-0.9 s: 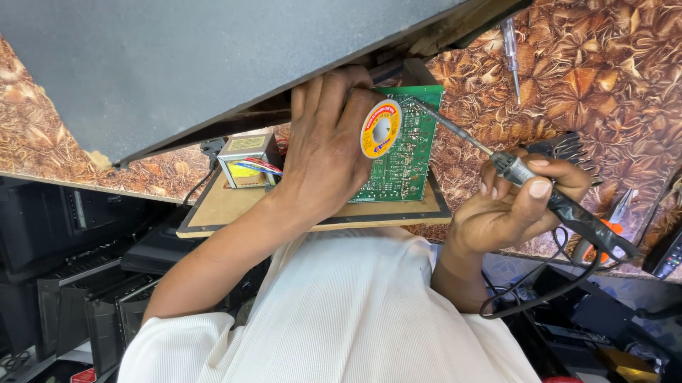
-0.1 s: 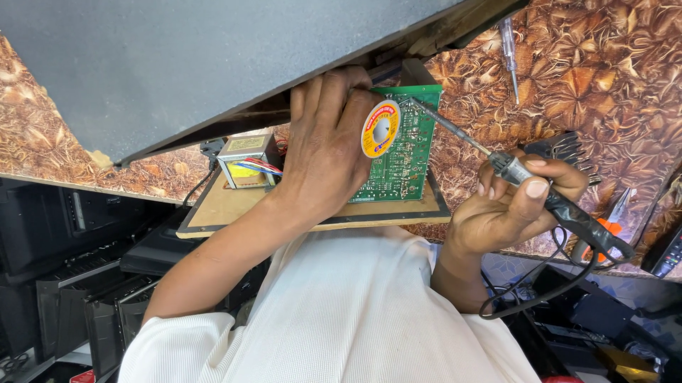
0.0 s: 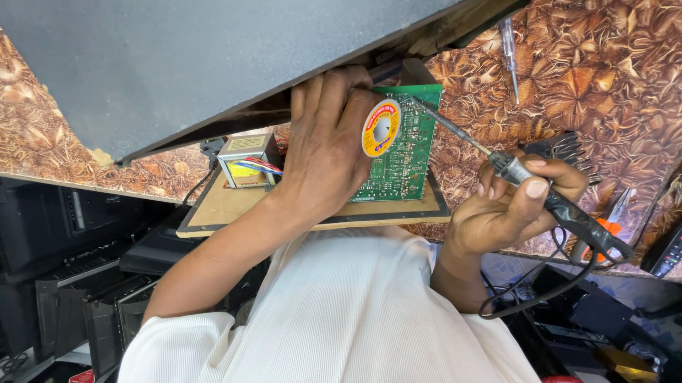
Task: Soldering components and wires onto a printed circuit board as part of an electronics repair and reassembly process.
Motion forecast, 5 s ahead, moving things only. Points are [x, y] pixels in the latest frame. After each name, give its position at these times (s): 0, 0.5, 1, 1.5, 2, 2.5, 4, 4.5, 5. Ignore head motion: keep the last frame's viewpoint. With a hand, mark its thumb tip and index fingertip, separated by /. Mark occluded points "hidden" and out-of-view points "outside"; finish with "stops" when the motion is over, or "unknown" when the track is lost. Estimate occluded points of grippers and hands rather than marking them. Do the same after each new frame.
soldering iron with black handle: [525, 179] [524, 179] [535, 184] [680, 145] [552, 190] [531, 165] [530, 162] [554, 116] [578, 126]
solder wire spool with yellow and red label: [380, 129] [380, 128] [370, 127] [363, 125] [364, 130] [366, 133] [364, 131] stops
left hand: [355, 131]/[374, 107] [354, 129]/[372, 107] [351, 139]/[364, 104] [346, 139]/[357, 104] [347, 149]/[356, 106] [350, 151]/[357, 107] [344, 141]/[354, 108] stops
right hand: [538, 184]/[533, 174] [538, 185]/[533, 174] [556, 191]/[547, 179] outside/[658, 178] [575, 199]/[559, 185] [556, 171]/[538, 162] [556, 167]/[536, 157] [589, 110]/[571, 112] [624, 125]/[597, 127]

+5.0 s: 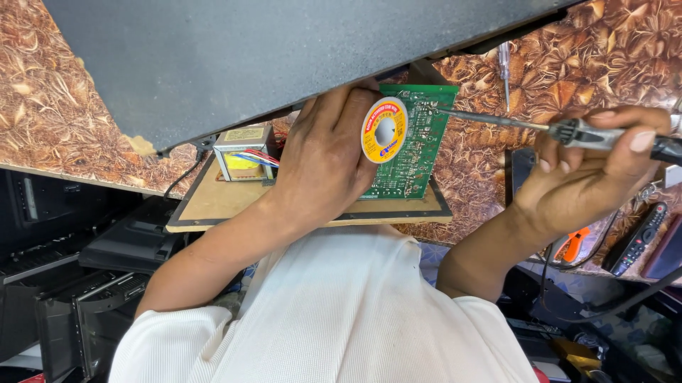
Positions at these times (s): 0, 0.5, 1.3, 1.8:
soldering iron with black handle: [591, 136] [636, 151] [399, 128] [544, 202]
solder wire spool with yellow and red label: [385, 130] [386, 127] [211, 173] [364, 102]
left hand: [366, 136]/[378, 109] [365, 134]/[382, 105] [238, 143]/[220, 137] [359, 119]/[369, 87]
right hand: [638, 138]/[609, 138] [642, 153]/[649, 142] [389, 128]/[399, 110] [533, 217]/[549, 194]

